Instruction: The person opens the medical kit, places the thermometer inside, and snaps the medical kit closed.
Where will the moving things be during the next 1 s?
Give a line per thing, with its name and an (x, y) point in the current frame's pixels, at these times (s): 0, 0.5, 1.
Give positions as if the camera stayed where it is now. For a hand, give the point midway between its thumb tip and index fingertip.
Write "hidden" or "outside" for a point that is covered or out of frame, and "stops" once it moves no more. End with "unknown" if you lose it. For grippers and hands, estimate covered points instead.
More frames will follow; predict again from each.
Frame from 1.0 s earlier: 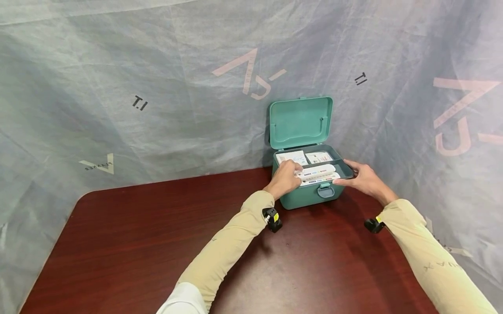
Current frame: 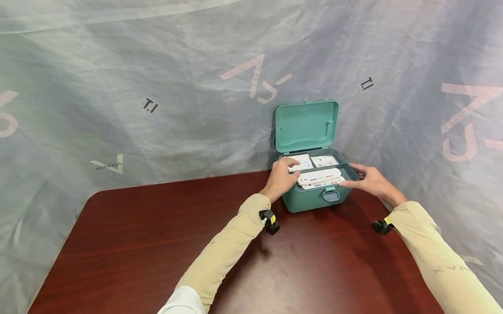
left hand: (300, 167) (274, 144) (272, 136)
right hand: (347, 173) (350, 149) (343, 131)

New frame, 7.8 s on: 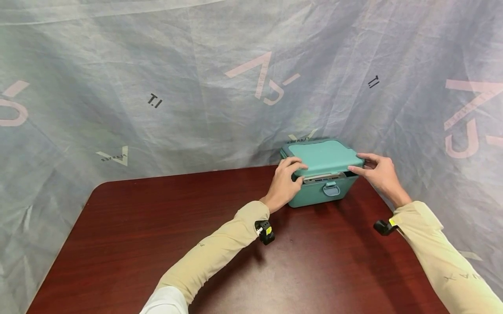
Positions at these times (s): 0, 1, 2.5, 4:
left hand: (307, 173) (305, 181) (331, 191) (334, 185)
right hand: (356, 161) (349, 170) stops

